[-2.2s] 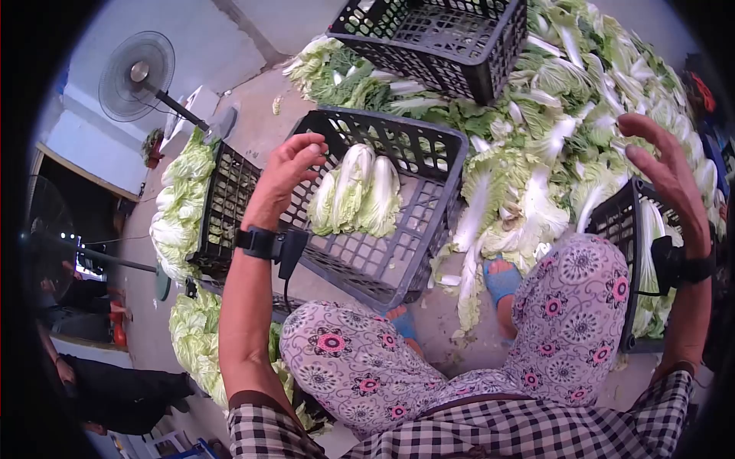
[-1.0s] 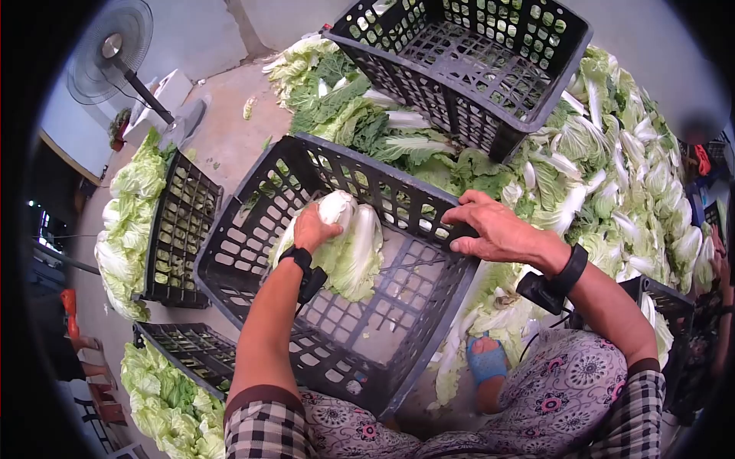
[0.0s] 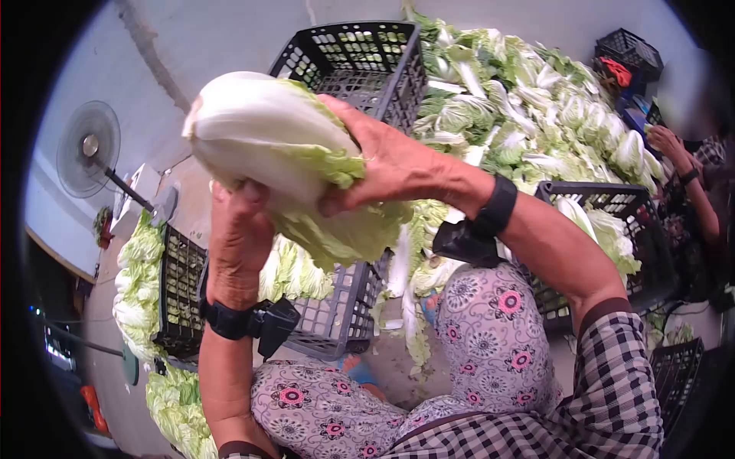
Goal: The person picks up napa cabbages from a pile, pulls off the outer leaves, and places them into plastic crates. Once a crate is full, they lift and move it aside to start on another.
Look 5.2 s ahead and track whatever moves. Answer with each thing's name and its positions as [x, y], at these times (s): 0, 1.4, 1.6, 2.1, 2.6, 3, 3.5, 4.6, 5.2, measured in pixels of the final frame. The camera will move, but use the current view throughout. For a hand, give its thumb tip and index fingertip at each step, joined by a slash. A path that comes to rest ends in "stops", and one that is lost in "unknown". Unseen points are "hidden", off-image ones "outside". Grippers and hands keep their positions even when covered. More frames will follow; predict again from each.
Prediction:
large napa cabbage: [293, 161] [601, 231] [602, 230] hidden hidden hidden hidden [605, 235] [605, 235]
pale napa cabbage: [308, 273] [308, 273] [308, 273] [308, 273] [308, 273] [315, 258] [267, 185] [649, 229] hidden
left hand: [251, 182]/[254, 134] [278, 206]/[291, 195] [269, 210]/[283, 199] [238, 225]/[241, 222] [284, 238]/[277, 229] [316, 250]/[295, 237] [254, 181]/[253, 165] [274, 198]/[280, 185] [244, 248]/[244, 245]
right hand: [327, 213]/[307, 100] [610, 223]/[615, 213] [612, 224]/[614, 216] [452, 172]/[451, 145] [362, 179]/[365, 163] [358, 182]/[360, 167] [351, 173]/[352, 117] [653, 218]/[662, 204] [613, 166]/[610, 152]

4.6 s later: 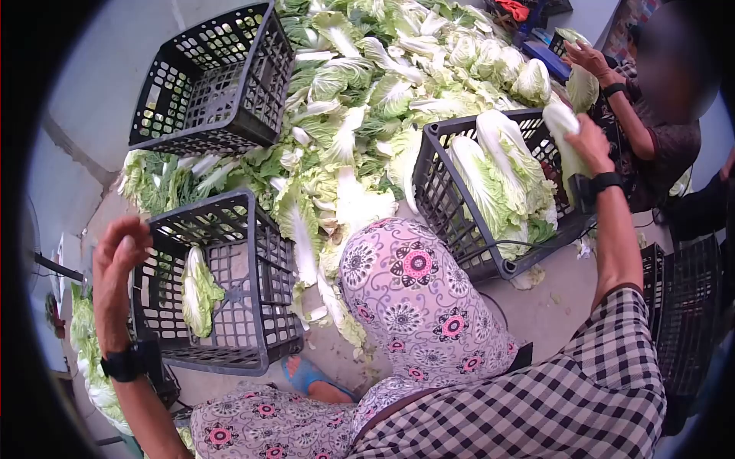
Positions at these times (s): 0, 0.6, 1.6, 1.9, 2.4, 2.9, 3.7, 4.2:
pale napa cabbage: [567, 147] hidden hidden hidden hidden hidden [620, 256] [620, 256]
pair of small napa cabbages: [200, 291] [200, 291] [200, 286] [200, 281] [138, 296] hidden [171, 434] [179, 428]
left hand: [128, 239]/[136, 221] [148, 290]/[149, 286] [202, 299]/[192, 298] [210, 289]/[197, 283] [135, 302]/[125, 289] unknown
right hand: [569, 135]/[578, 119] [507, 88]/[502, 74] [219, 181]/[227, 165] [230, 178]/[235, 164] [217, 165]/[221, 154] [149, 232]/[154, 204] [136, 443]/[77, 352] unknown

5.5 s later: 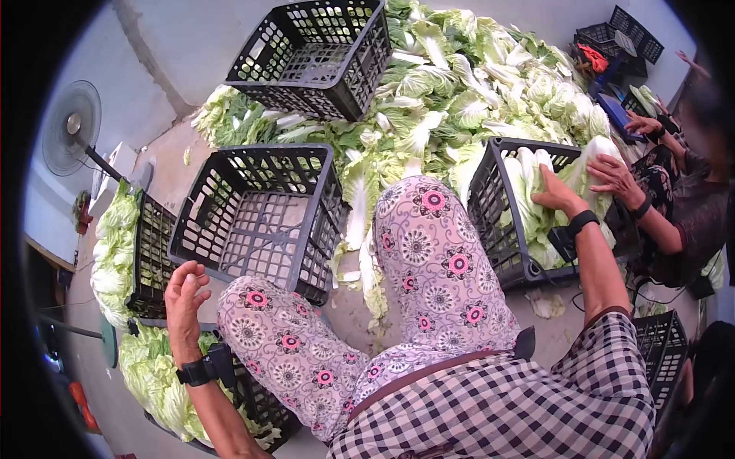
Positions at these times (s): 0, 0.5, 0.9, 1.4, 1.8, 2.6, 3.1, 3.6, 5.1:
black plastic crate: [260, 224] [260, 224] [260, 224] [258, 226] [246, 217] [181, 169] [98, 302] hidden outside
black crate full of cabbages: [189, 384] [189, 384] [189, 384] [189, 384] [189, 384] [189, 384] [189, 384] [189, 384] [204, 378]
left hand: [192, 274]/[194, 264] [204, 274]/[199, 268] [215, 260]/[219, 268] [222, 264]/[226, 264] [207, 269]/[193, 265] [148, 250]/[126, 241] unknown
right hand: [534, 196]/[541, 162] [549, 181]/[548, 158] [394, 114]/[392, 101] [314, 155]/[325, 153] [313, 155]/[309, 146] [305, 64]/[302, 53] [195, 40]/[191, 26] [275, 93]/[265, 88] [256, 176]/[249, 166]

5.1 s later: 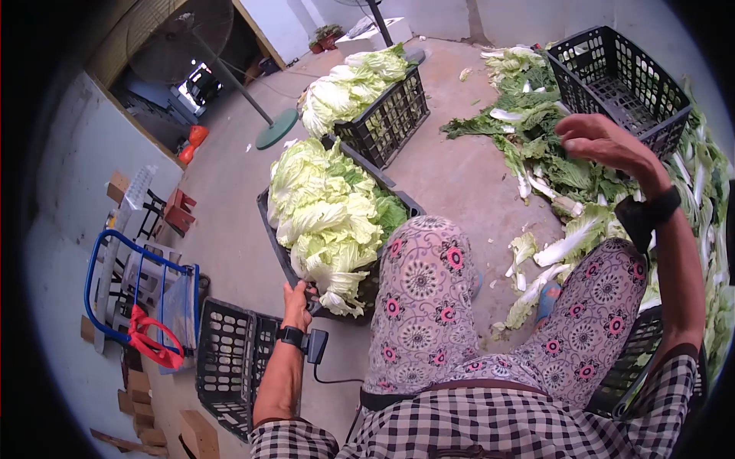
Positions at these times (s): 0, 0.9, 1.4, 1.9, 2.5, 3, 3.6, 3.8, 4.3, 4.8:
black crate full of cabbages: [333, 224] [342, 232] [344, 235] [353, 232] [450, 189] [507, 168] stops
left hand: [303, 279]/[300, 278] [303, 282]/[304, 281] [313, 284]/[316, 282] [315, 273]/[325, 272] [408, 208]/[414, 204] [494, 185]/[488, 174] [453, 204]/[453, 191] [434, 199]/[438, 186] [465, 186]/[474, 168] [467, 194]/[477, 173]
right hand: [569, 145]/[559, 131] [445, 178]/[436, 165] [429, 220]/[422, 213] [446, 221]/[443, 217] [554, 209]/[543, 203] [606, 195]/[597, 182] [607, 282]/[609, 269] [581, 337]/[584, 323] [526, 412]/[532, 405] [511, 412]/[515, 407]

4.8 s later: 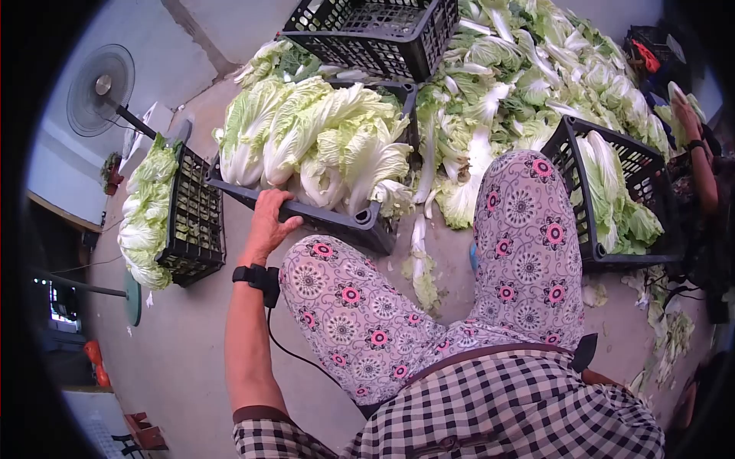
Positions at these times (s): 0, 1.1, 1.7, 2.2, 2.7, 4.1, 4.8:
long napa cabbage: [304, 130] [304, 130] [304, 130] [304, 130] [304, 130] [299, 115] [354, 105]
left hand: [299, 222]/[291, 197] [312, 219]/[301, 196] [298, 219]/[298, 201] [296, 217]/[297, 200] [301, 218]/[302, 206] [249, 145]/[233, 117] [408, 162]/[359, 122]
right hand: [511, 326]/[508, 318] [505, 329]/[504, 331] [572, 317]/[566, 314] [615, 211]/[604, 202] [580, 185]/[573, 186] [453, 84]/[445, 38] [460, 103]/[444, 22]

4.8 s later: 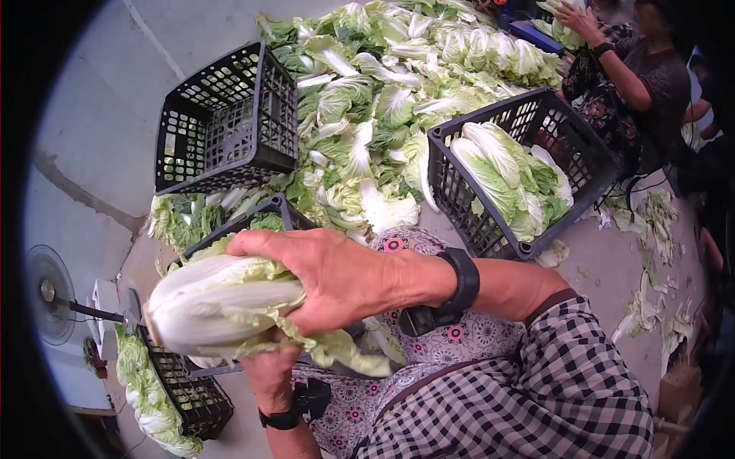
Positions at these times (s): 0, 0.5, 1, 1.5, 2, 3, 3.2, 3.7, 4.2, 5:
long napa cabbage: [235, 308] [286, 285] [519, 136] [557, 172] hidden hidden hidden hidden hidden hidden
leafy napa cabbage: [188, 308] [188, 308] [188, 308] [188, 308] [193, 308] [233, 298] [316, 330] [476, 134] [563, 138] [506, 188]
left hand: [294, 339]/[249, 303] [282, 327]/[250, 272] [289, 359]/[276, 326] [267, 349]/[245, 333] [207, 344]/[176, 339] [219, 364]/[172, 337] [295, 372]/[256, 334] [223, 343]/[204, 331] [216, 341]/[220, 339] [213, 337]/[218, 340]
right hand: [287, 320]/[234, 249] [315, 329]/[284, 231] [517, 132]/[520, 115] [555, 166]/[558, 158] [510, 140]/[505, 116] [319, 301]/[263, 245] [339, 365]/[257, 321] [481, 107]/[496, 89] [563, 113]/[580, 96] [498, 193]/[494, 151]

